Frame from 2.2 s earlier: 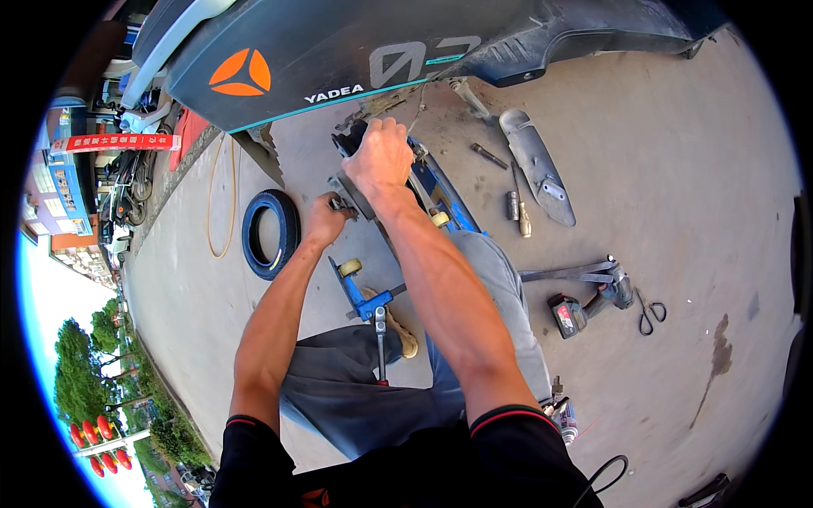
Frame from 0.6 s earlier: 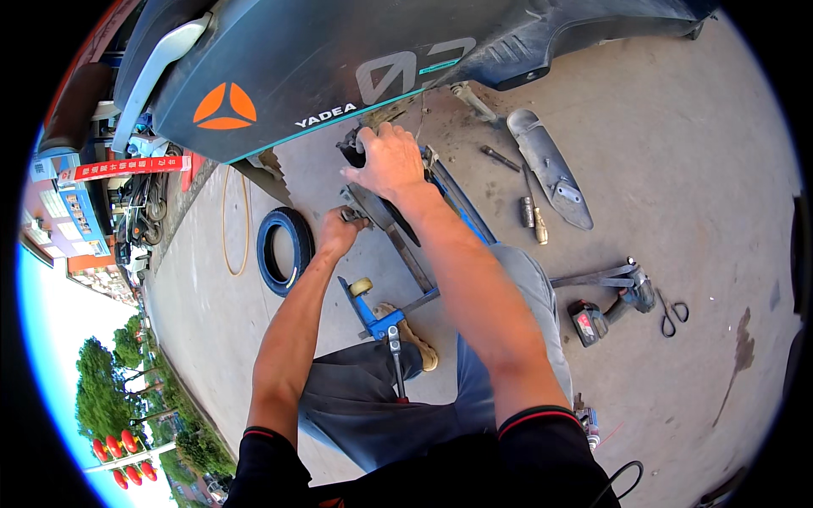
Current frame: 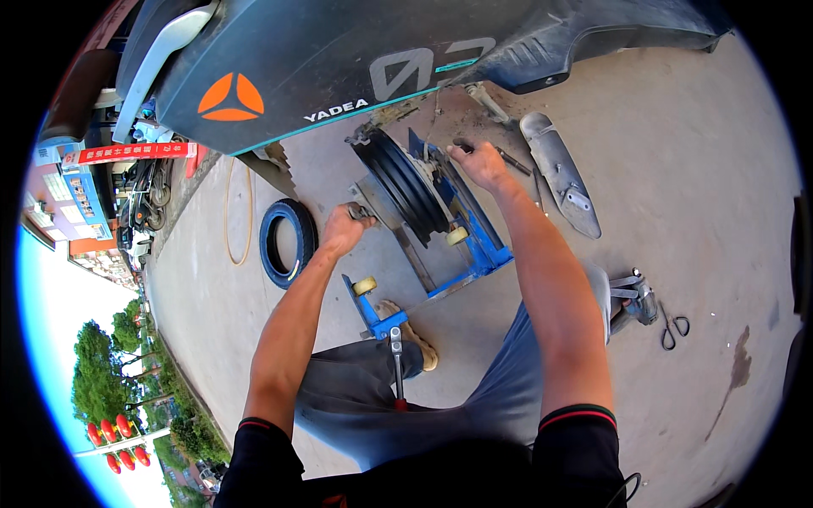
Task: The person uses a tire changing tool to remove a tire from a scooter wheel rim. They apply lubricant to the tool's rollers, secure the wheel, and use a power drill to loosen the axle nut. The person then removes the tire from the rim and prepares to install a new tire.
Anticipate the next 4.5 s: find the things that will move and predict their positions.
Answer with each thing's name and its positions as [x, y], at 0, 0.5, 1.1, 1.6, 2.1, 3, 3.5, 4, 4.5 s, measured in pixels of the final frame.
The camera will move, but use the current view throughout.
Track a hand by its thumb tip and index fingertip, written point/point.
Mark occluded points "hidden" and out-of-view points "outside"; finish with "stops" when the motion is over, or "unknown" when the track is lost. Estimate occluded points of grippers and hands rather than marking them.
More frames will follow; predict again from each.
black scooter wheel rim with grey hub: [399, 185] [399, 184] [399, 188] [402, 188] [401, 186] [389, 191] [394, 185] [393, 191] [384, 194]
steel deep socket: [534, 215] [534, 215] [534, 215] [534, 215] [534, 215] [534, 215] [542, 217] [550, 219] [600, 266]
left hand: [372, 220]/[364, 214] [364, 209]/[359, 219] [361, 203]/[364, 220] [366, 194]/[365, 220] [367, 186]/[361, 216] [361, 186]/[358, 214] [364, 186]/[362, 210] [366, 188]/[365, 209] [345, 196]/[337, 200]
right hand: [450, 146]/[459, 140] [436, 145]/[440, 156] [441, 156]/[441, 157] [437, 148]/[437, 151] [439, 148]/[437, 157] [641, 314]/[639, 312] [530, 219]/[535, 198] [550, 216]/[554, 202] [610, 264]/[607, 247]

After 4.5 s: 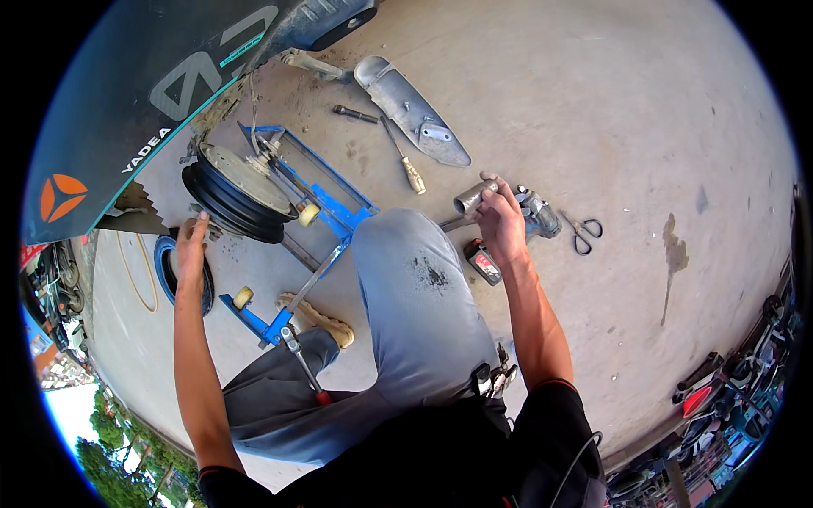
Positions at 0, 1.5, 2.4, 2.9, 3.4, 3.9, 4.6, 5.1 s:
steel deep socket: [474, 198] [178, 304] [187, 323] [208, 328] [305, 106] [301, 123] [310, 122] [305, 127]
cordless impact wrench: [531, 226] [573, 211] [215, 351] [266, 278] [359, 130] [355, 112] [359, 116] [358, 118]
left hand: [199, 215]/[197, 219] [164, 301]/[182, 290] [173, 286]/[202, 304] [225, 311]/[243, 300] [208, 242]/[194, 231] [240, 216]/[195, 194] [244, 203]/[202, 182] [244, 204]/[199, 191]
right hand: [485, 193]/[478, 176] [564, 205]/[572, 195] [278, 310]/[263, 271] [297, 259]/[308, 224] [355, 110]/[382, 114] [346, 113]/[368, 101] [350, 119]/[373, 101] [348, 119]/[367, 102]

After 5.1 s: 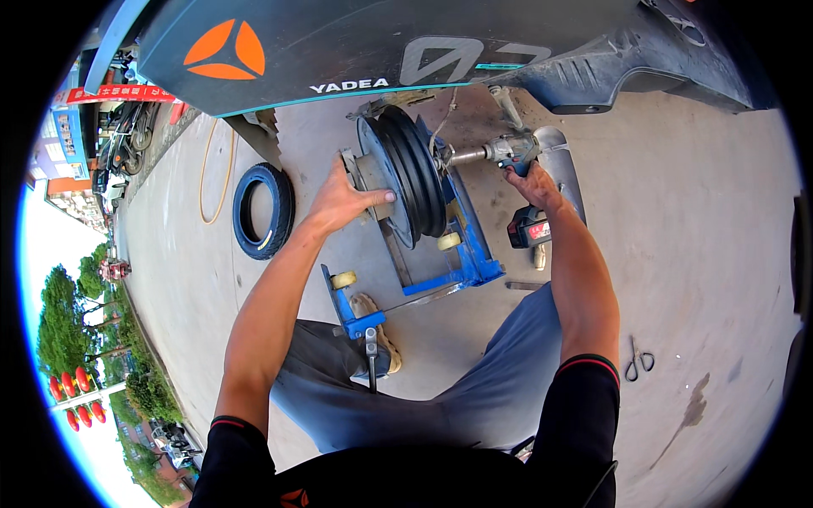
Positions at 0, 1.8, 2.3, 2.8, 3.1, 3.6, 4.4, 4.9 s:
black scooter wheel rim with grey hub: [400, 174] [398, 175] [399, 174] [402, 174] [405, 172] [403, 169] [409, 156] [361, 170]
blue tire changing tool with rollers and ratchet handle: [429, 282] [429, 282] [429, 282] [429, 282] [429, 282] [429, 282] [413, 254] [414, 263]
steel deep socket: [467, 155] [462, 156] [517, 137] [628, 226] [639, 239] [535, 241] stops
cordless impact wrench: [523, 178] [517, 180] [564, 178] [651, 273] [649, 296] [524, 302] stops
left hand: [396, 198]/[345, 154] [389, 197]/[343, 154] [391, 195]/[355, 153] [395, 193]/[353, 152] [393, 192]/[357, 149] [396, 187]/[365, 148] [397, 175]/[358, 138] [344, 186]/[315, 170]
right hand: [507, 170]/[524, 162] [497, 174]/[516, 167] [551, 167]/[564, 171] [643, 256]/[649, 253] [652, 245]/[658, 245] [444, 285]/[441, 285] [458, 229]/[454, 232] [440, 241]/[440, 242]

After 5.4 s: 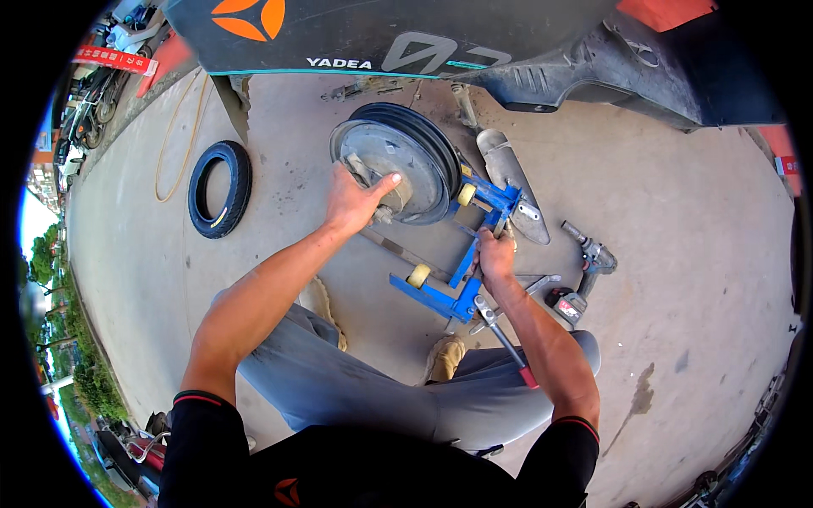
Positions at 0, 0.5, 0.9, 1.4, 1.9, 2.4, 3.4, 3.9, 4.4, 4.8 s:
black scooter wheel rim with grey hub: [395, 164] [425, 165] [418, 169] [425, 174] [425, 167] [430, 171] [406, 171] [412, 180] stops
blue tire changing tool with rollers and ratchet handle: [466, 258] [495, 228] [491, 237] [499, 223] stops
black tire with yellow label: [220, 188] [220, 188] [220, 188] [218, 197] [221, 199] [203, 214] [218, 225] [223, 204] [236, 206] [298, 250]
left hand: [401, 175]/[357, 168] [425, 187]/[367, 181] [354, 205]/[344, 185] [242, 213]/[228, 199] [250, 214]/[231, 200] [214, 223]/[209, 218] [164, 207]/[168, 199] [191, 217]/[173, 184] [210, 227]/[207, 188] [247, 286]/[247, 215]
right hand: [482, 226]/[482, 231] [512, 210]/[515, 221] [524, 213]/[523, 218] [505, 199]/[525, 174] [403, 199]/[402, 150] [424, 197]/[420, 147] [407, 232]/[407, 202] [399, 257]/[391, 244] [386, 283]/[391, 268] [405, 287]/[412, 274]

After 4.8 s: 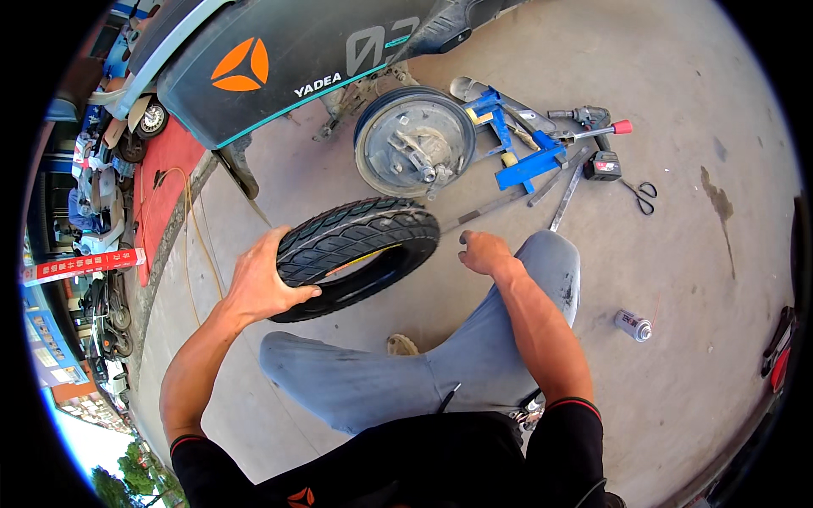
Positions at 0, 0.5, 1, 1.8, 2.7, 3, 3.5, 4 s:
black tire with yellow label: [352, 258] [435, 242] [456, 198] [407, 151] [422, 131] [422, 129] [421, 111] [415, 110]
left hand: [312, 291]/[290, 226] [399, 239]/[350, 179] [435, 169]/[383, 113] [330, 128]/[310, 113] [378, 128]/[347, 72] [377, 126]/[352, 71] [383, 117]/[363, 65] [385, 117]/[373, 66]
right hand: [467, 253]/[467, 242] [487, 227]/[494, 227] [498, 202]/[485, 213] [490, 188]/[480, 187] [503, 183]/[492, 185] [503, 184]/[501, 178] [522, 160]/[507, 156] [522, 162]/[506, 160]

